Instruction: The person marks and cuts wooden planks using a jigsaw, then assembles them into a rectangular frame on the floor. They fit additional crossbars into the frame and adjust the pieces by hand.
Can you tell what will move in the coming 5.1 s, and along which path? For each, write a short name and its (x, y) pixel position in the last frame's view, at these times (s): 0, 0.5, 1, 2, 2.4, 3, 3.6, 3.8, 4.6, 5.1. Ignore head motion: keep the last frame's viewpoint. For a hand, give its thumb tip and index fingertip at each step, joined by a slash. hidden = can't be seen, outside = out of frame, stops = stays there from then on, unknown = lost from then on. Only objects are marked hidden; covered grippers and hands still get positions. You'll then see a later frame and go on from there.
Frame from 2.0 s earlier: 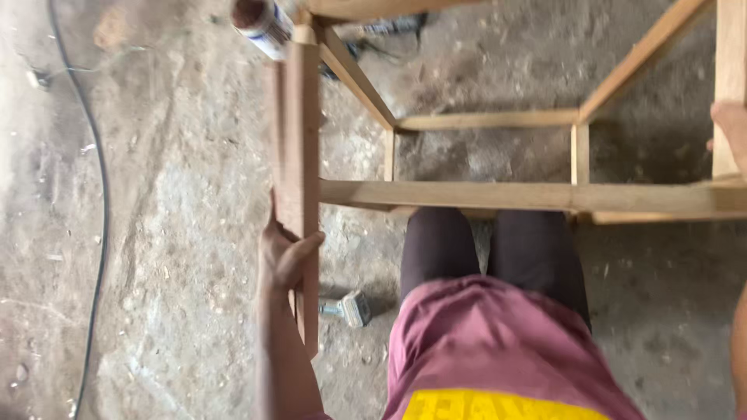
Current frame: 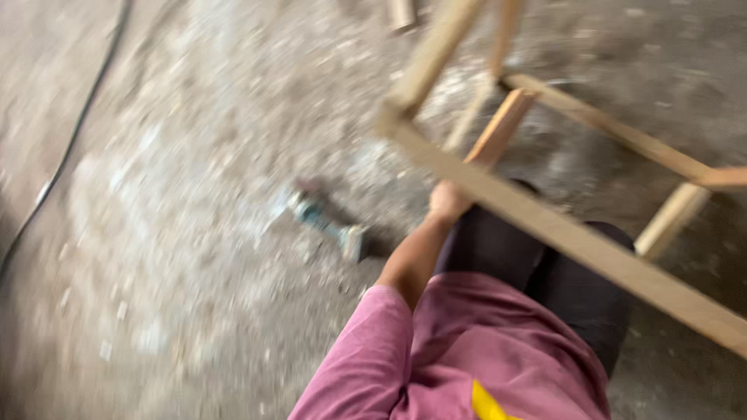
thin reddish wooden slat: (479, 157) (482, 168) (236, 173) (674, 210) (645, 203) (694, 257) (648, 219) (654, 225) (654, 238) (685, 263)
left hand: (488, 186)/(481, 179) (466, 188)/(459, 185) (207, 215)/(207, 199) (591, 168)/(608, 134) (574, 169)/(582, 145) (565, 196)/(584, 178) (568, 177)/(582, 155) (570, 178)/(581, 158) (558, 186)/(567, 168) (545, 197)/(560, 181)

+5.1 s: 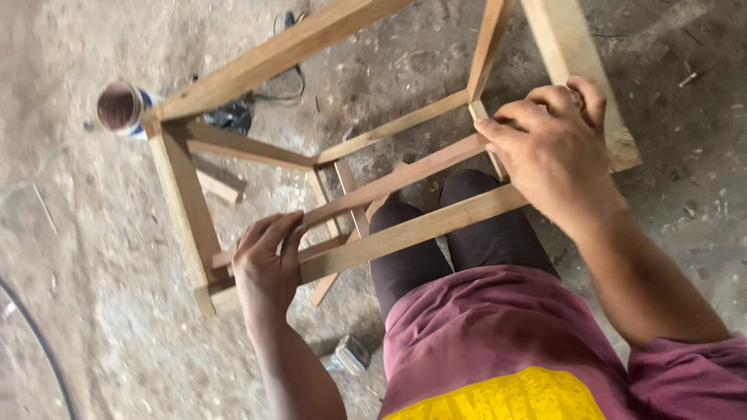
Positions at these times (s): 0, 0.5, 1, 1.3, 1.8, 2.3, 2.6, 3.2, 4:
thin reddish wooden slat: (391, 182) (393, 188) (375, 173) (375, 175) (391, 187) (389, 185) (391, 185) (412, 209) (686, 259)
left hand: (300, 227)/(295, 213) (297, 229)/(293, 217) (294, 215)/(286, 203) (295, 212)/(287, 201) (297, 228)/(292, 215) (298, 226)/(292, 214) (298, 224)/(292, 212) (289, 270)/(283, 270) (386, 284)/(362, 280)
right hand: (483, 146)/(484, 130) (495, 155)/(488, 136) (486, 142)/(478, 132) (489, 139)/(483, 128) (484, 159)/(484, 135) (484, 159)/(483, 134) (484, 156)/(484, 132) (520, 170)/(538, 137) (642, 257)/(656, 250)

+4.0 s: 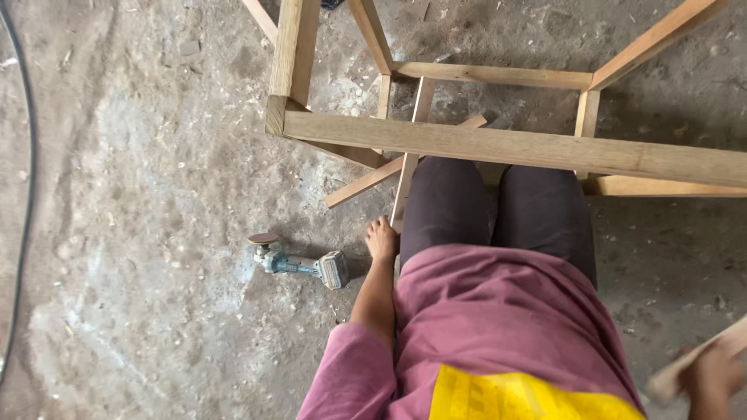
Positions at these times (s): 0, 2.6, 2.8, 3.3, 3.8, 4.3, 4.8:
thin reddish wooden slat: (714, 350) hidden hidden (483, 147) (483, 145) (484, 145) (482, 164)

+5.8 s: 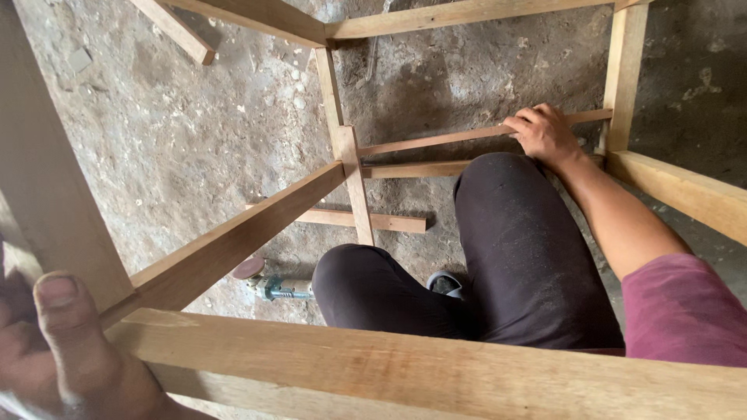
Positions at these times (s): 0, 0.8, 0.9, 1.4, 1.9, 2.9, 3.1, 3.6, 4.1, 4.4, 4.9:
thin reddish wooden slat: (482, 132) (483, 141) (483, 141) (482, 141) (484, 111) (469, 42) (488, 54) (482, 34) stops
left hand: (77, 296)/(41, 257) (75, 297)/(11, 256) (72, 293)/(32, 258) (75, 308)/(52, 265) (81, 232)/(26, 200) (67, 186)/(11, 152) (86, 203)/(16, 170) (191, 130)/(69, 94) outside outside unknown
right hand: (508, 134)/(500, 117) (507, 146)/(502, 129) (507, 146)/(502, 128) (508, 146)/(501, 128) (503, 109)/(497, 94) (497, 133)/(528, 92) (483, 136)/(526, 80) (499, 272)/(523, 209) outside unknown

